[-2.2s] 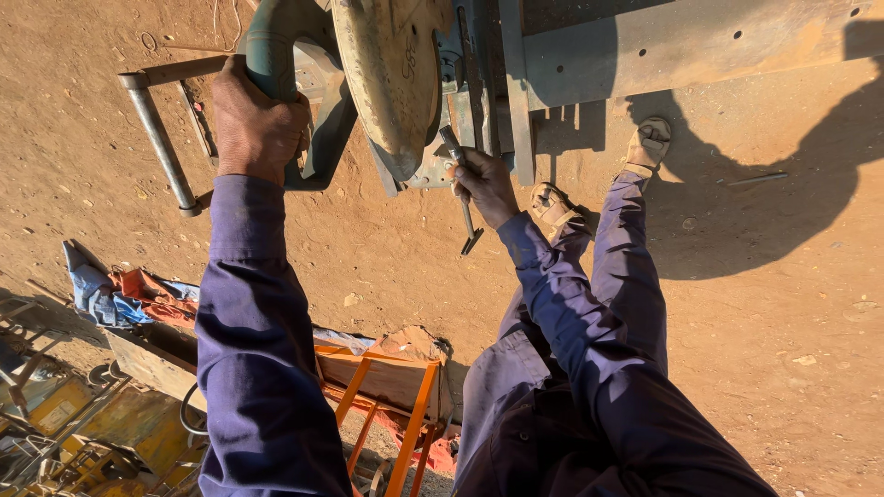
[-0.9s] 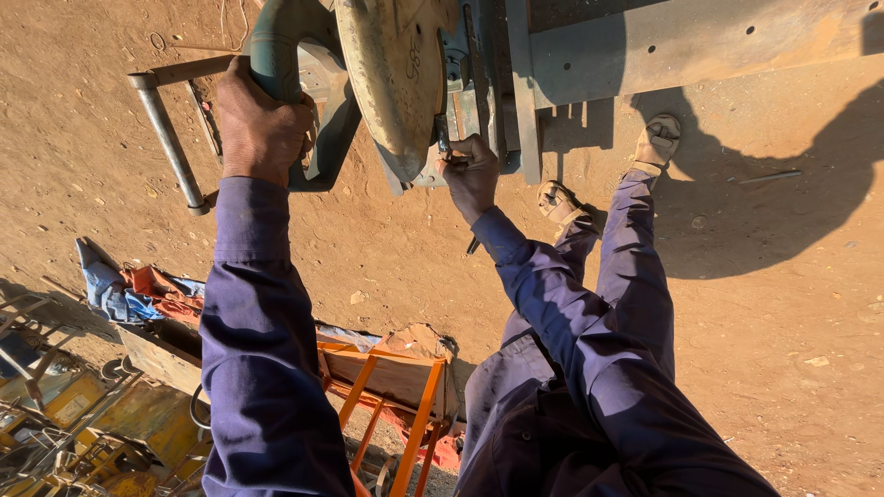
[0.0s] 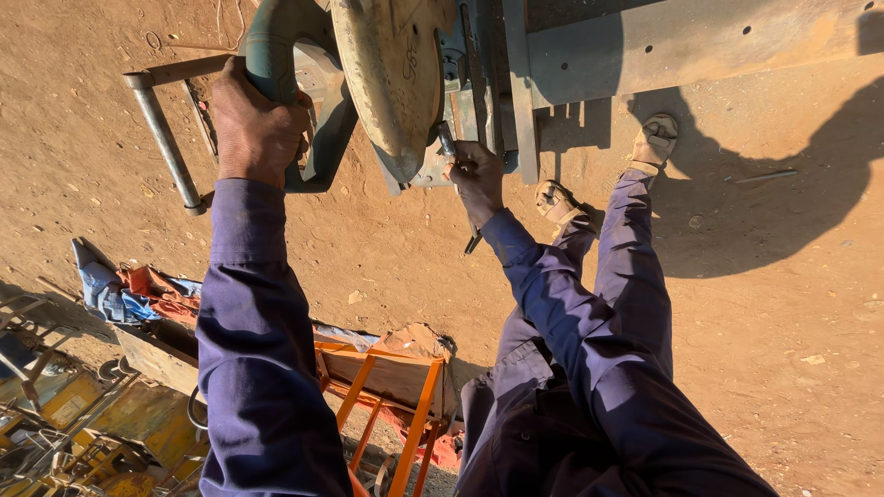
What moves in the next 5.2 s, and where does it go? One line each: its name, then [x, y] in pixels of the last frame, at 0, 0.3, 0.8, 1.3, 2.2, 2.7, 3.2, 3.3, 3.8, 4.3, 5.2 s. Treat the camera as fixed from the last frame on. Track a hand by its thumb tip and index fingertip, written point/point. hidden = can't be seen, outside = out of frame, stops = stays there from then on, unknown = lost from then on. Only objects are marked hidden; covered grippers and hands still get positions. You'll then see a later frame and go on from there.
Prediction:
short metal rod: [449, 144] [467, 157] [459, 130] [455, 128] [468, 145] [456, 142] [458, 142] [457, 141] [459, 144] [453, 136] [467, 138]
right hand: [444, 163]/[449, 145] [461, 168]/[468, 148] [467, 137]/[463, 115] [467, 126]/[452, 101] [475, 144]/[463, 139] [459, 144]/[451, 139] [452, 148]/[453, 134] [449, 148]/[450, 131] [457, 145]/[455, 139] [452, 147]/[450, 145] [468, 135]/[470, 123]

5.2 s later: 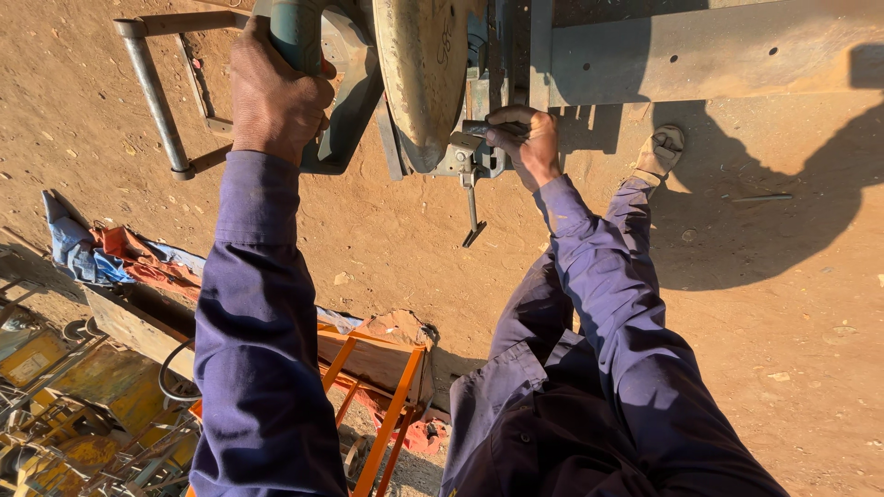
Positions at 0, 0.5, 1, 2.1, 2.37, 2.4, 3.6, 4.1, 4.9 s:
Bosch chop saw head: [405, 59] [402, 59] [391, 55] [388, 57] [388, 58] [388, 58] [389, 62] [386, 61] [381, 62]
short metal rod: [482, 130] [470, 123] [458, 141] [455, 132] [455, 132] [455, 132] [482, 137] [468, 129] [450, 121]
left hand: [323, 80]/[309, 29] [318, 81]/[304, 42] [314, 80]/[293, 33] [302, 96]/[292, 49] [301, 93]/[293, 46] [300, 94]/[292, 46] [301, 93]/[295, 51] [302, 90]/[289, 47] [300, 94]/[286, 46]
right hand: [483, 127]/[487, 115] [478, 108]/[478, 112] [467, 139]/[453, 139] [444, 146]/[459, 131] [443, 146]/[459, 135] [443, 146]/[459, 135] [492, 157]/[482, 139] [475, 155]/[468, 147] [441, 148]/[453, 140]

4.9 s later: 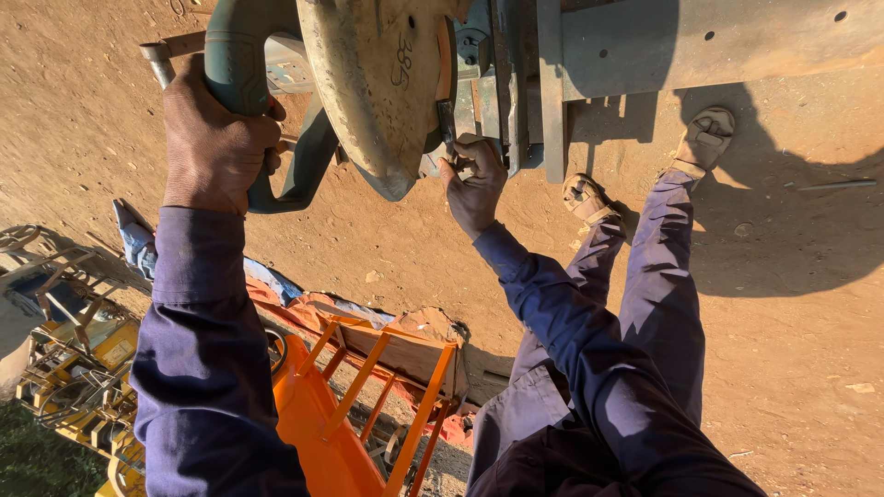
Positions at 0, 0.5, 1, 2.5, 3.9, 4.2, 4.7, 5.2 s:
Bosch chop saw head: [356, 79] [354, 76] [354, 77] [369, 83] [375, 100] [376, 102] [376, 104] [376, 97]
short metal rod: [447, 128] [444, 130] [443, 128] [535, 160] [528, 187] [525, 191] [530, 191] [547, 180]
left hand: [271, 122]/[254, 74] [267, 126]/[251, 76] [266, 128]/[249, 76] [277, 112]/[258, 65] [286, 113]/[261, 55] [285, 114]/[270, 64] [282, 115]/[279, 80] [290, 109]/[268, 60]
right hand: [440, 157]/[451, 149] [438, 157]/[453, 152] [442, 158]/[450, 151] [523, 171]/[522, 152] [529, 192]/[518, 174] [527, 196]/[516, 178] [529, 197]/[520, 181] [543, 177]/[548, 166]

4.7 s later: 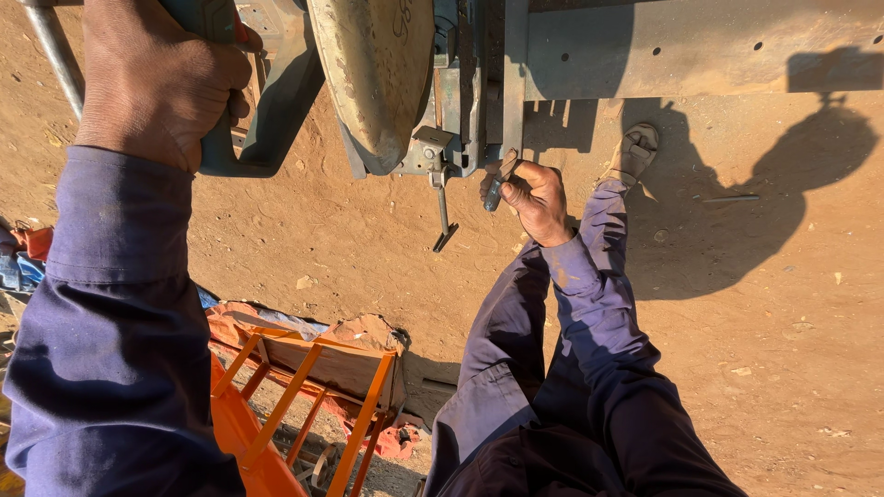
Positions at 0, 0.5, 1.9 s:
Bosch chop saw head: [352, 64] [357, 51] [355, 7]
short metal rod: [500, 181] [511, 175] [472, 70]
left hand: [236, 62]/[236, 15] [250, 52]/outside [237, 93]/[217, 28]
right hand: [501, 187]/[490, 171] [507, 170]/[511, 161] [463, 70]/[469, 53]

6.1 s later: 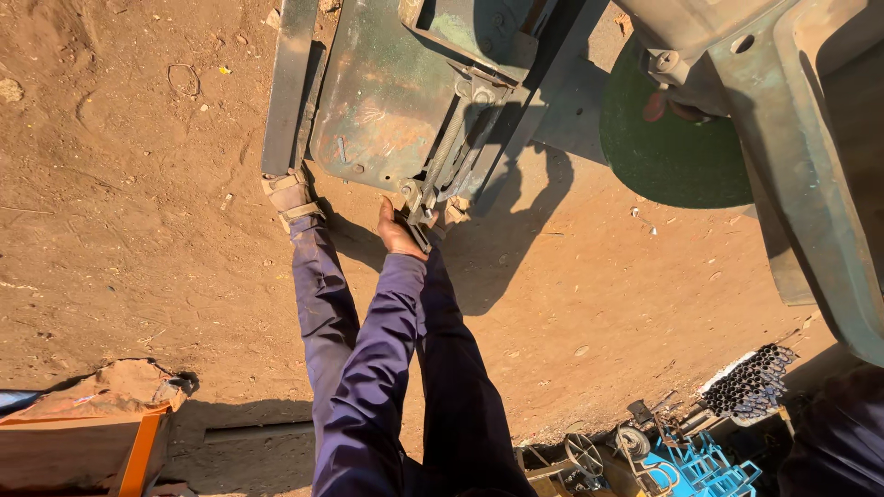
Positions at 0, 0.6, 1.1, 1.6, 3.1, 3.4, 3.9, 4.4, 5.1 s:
Bosch chop saw head: hidden hidden outside [429, 90] [351, 110] [344, 107] [339, 106] [353, 97] [381, 79]
left hand: [361, 196]/[389, 190] [381, 179]/[406, 174] [373, 217]/[374, 216] [261, 253]/[273, 248] [366, 312]/[327, 281] [372, 329]/[345, 293] [375, 312]/[339, 274] [384, 283]/[347, 244] [386, 267]/[342, 225]

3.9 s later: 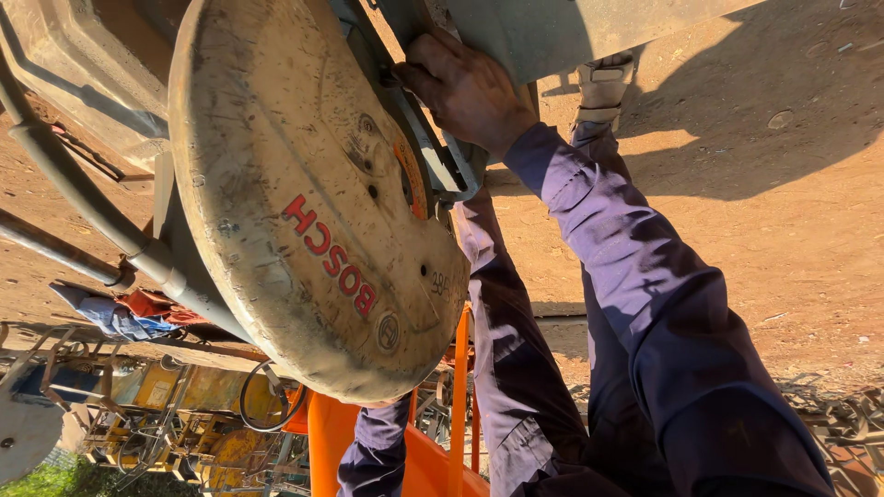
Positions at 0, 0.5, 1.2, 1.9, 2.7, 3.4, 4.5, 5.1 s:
Bosch chop saw head: [307, 207] [318, 185] [319, 162] [196, 373] [198, 362] [193, 363] [207, 111] [240, 108]
vise screw with T-handle: hidden hidden hidden [447, 213] [456, 219] [451, 216] [446, 211] [467, 244]
left hand: [396, 349]/[338, 344] [402, 322]/[346, 314] [389, 317]/[333, 306] outside outside outside [330, 334]/[237, 316] [353, 326]/[261, 313]
right hand: [414, 83]/[398, 70] [412, 73]/[394, 58] [445, 94]/[438, 69] [454, 201]/[463, 187] [465, 222]/[470, 206] [440, 213]/[454, 201] [433, 247]/[440, 226] [468, 259]/[459, 227]

